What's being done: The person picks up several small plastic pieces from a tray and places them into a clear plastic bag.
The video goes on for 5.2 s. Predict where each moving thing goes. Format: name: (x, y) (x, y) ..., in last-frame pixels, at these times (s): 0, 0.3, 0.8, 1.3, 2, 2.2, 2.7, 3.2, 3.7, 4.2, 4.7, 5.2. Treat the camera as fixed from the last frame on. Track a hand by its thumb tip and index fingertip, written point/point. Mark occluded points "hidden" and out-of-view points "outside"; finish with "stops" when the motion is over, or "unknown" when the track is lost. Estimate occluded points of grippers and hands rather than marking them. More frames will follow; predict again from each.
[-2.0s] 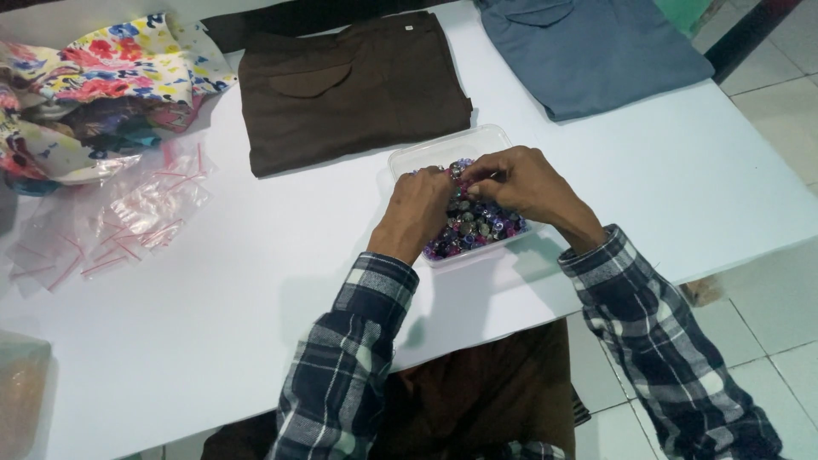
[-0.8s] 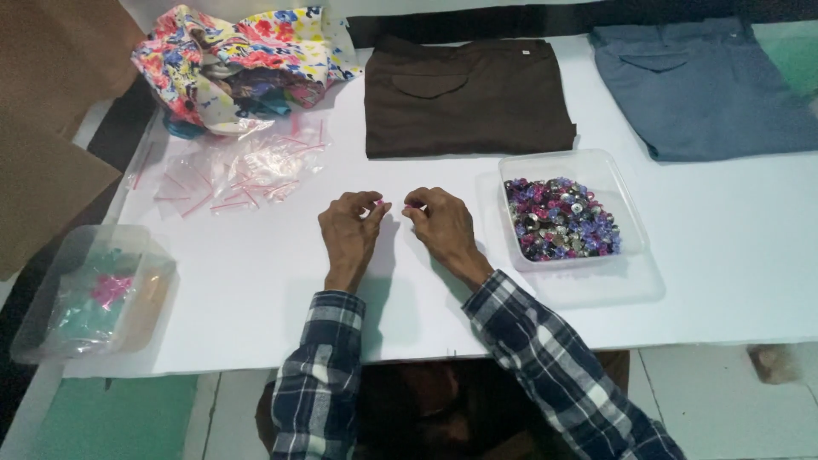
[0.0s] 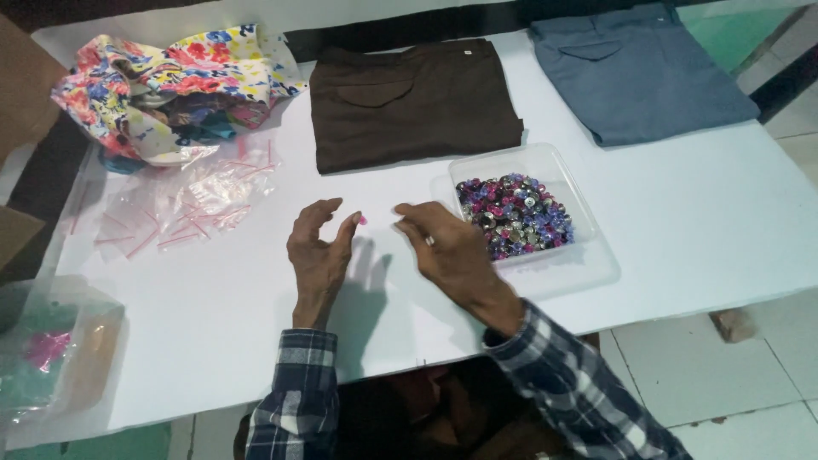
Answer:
left hand: (359, 215)/(340, 202) (474, 205)/(484, 193) (482, 202)/(492, 201) (490, 196)/(508, 190) (336, 245)/(334, 237) (341, 238)/(335, 229) (348, 236)/(338, 227) (390, 201)/(383, 189) (480, 201)/(491, 194) (483, 198)/(498, 193) (469, 199)/(479, 185) (477, 196)/(492, 178)
right hand: (399, 227)/(392, 210) (512, 207)/(504, 198) (522, 196)/(512, 188) (522, 189)/(516, 179) (369, 241)/(368, 233) (363, 232)/(366, 223) (358, 236)/(365, 223) (478, 185)/(475, 176) (520, 197)/(514, 190) (537, 182)/(522, 170) (504, 188)/(502, 188) (511, 181)/(504, 174)

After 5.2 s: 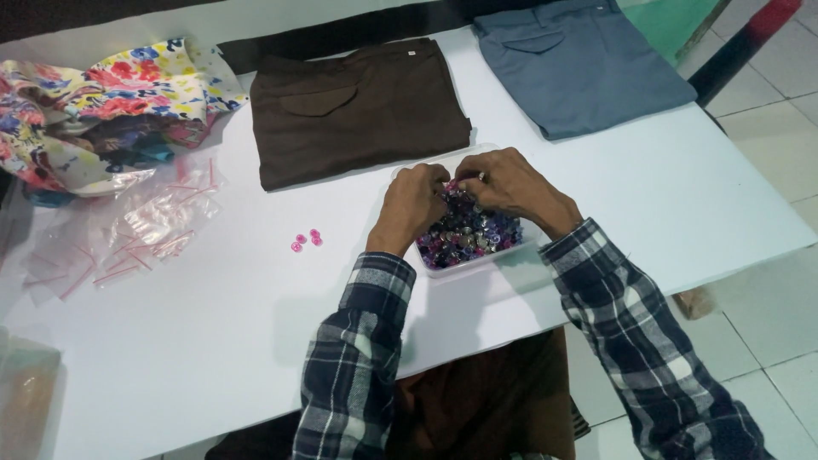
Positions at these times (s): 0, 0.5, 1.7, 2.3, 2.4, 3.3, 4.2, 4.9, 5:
left hand: (430, 200)/(444, 181) (448, 199)/(457, 179) (295, 268)/(290, 261) (302, 262)/(292, 254) (302, 263)/(292, 255) (378, 222)/(374, 209) (443, 205)/(451, 201) (446, 208)/(453, 205) (445, 210)/(454, 208)
right hand: (461, 183)/(454, 177) (463, 190)/(455, 185) (315, 261)/(319, 251) (312, 260)/(323, 244) (314, 261)/(324, 243) (412, 221)/(408, 212) (475, 189)/(471, 180) (467, 213)/(479, 195) (469, 211)/(479, 195)

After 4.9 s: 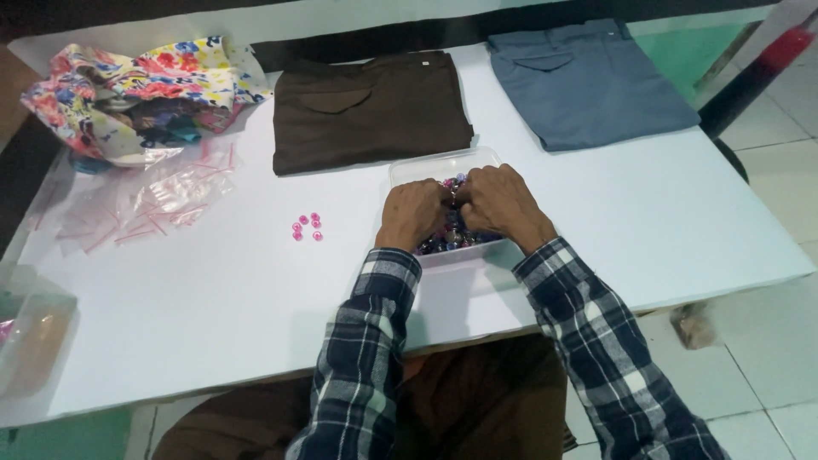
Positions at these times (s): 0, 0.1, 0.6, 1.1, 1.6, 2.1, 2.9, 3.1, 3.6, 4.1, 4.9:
pink plastic button: hidden hidden hidden hidden hidden hidden (379, 198) (318, 241) (305, 242) stops
left hand: (436, 203)/(444, 202) (435, 205)/(445, 204) (437, 201)/(444, 202) (434, 202)/(443, 203) (434, 200)/(445, 202) (434, 200)/(446, 195) (377, 206)/(372, 188) (289, 242)/(284, 232) (298, 248)/(286, 246) (294, 253)/(283, 247) (292, 255)/(291, 250)
right hand: (456, 209)/(470, 194) (457, 207)/(469, 194) (463, 196)/(459, 189) (462, 200)/(465, 193) (456, 201)/(464, 189) (463, 200)/(456, 196) (387, 206)/(380, 198) (317, 247)/(311, 239) (301, 245)/(313, 230) (307, 252)/(318, 230) (312, 248)/(319, 233)

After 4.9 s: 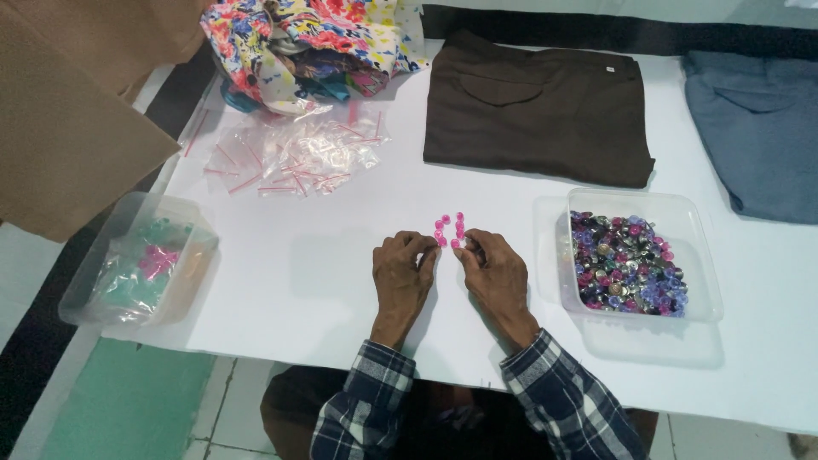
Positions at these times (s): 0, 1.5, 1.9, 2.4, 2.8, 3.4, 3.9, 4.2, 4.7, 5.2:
small clear zip bag: hidden (312, 160) (351, 151) (441, 203) (475, 208) (471, 232) (466, 213) (468, 232) (472, 224) (472, 219)
left hand: (434, 251)/(435, 247) (321, 186)/(323, 173) (341, 178)/(277, 155) (412, 205)/(394, 185) (500, 233)/(482, 216) (470, 228)/(469, 224) (469, 252)/(449, 208) (467, 234)/(469, 220) (474, 230)/(467, 211) (448, 224)/(456, 214)
right hand: (458, 250)/(467, 236) (330, 179)/(321, 166) (362, 161)/(358, 147) (460, 207)/(455, 201) (482, 227)/(482, 221) (473, 242)/(465, 229) (497, 220)/(490, 212) (482, 220)/(470, 209) (482, 214)/(472, 195) (492, 213)/(483, 193)

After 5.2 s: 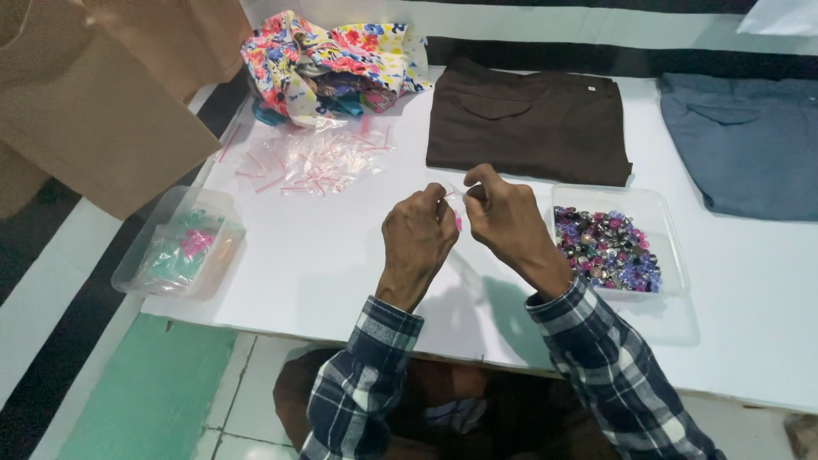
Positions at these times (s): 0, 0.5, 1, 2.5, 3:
small clear zip bag: (458, 204) (462, 216) (471, 225) (450, 214) (441, 214)
left hand: (438, 208)/(445, 202) (474, 204)/(465, 205) (465, 240)/(486, 217) (441, 217)/(448, 205) (421, 219)/(425, 214)
right hand: (474, 199)/(466, 182) (488, 220)/(465, 221) (491, 229)/(480, 229) (463, 222)/(456, 211) (457, 221)/(445, 197)

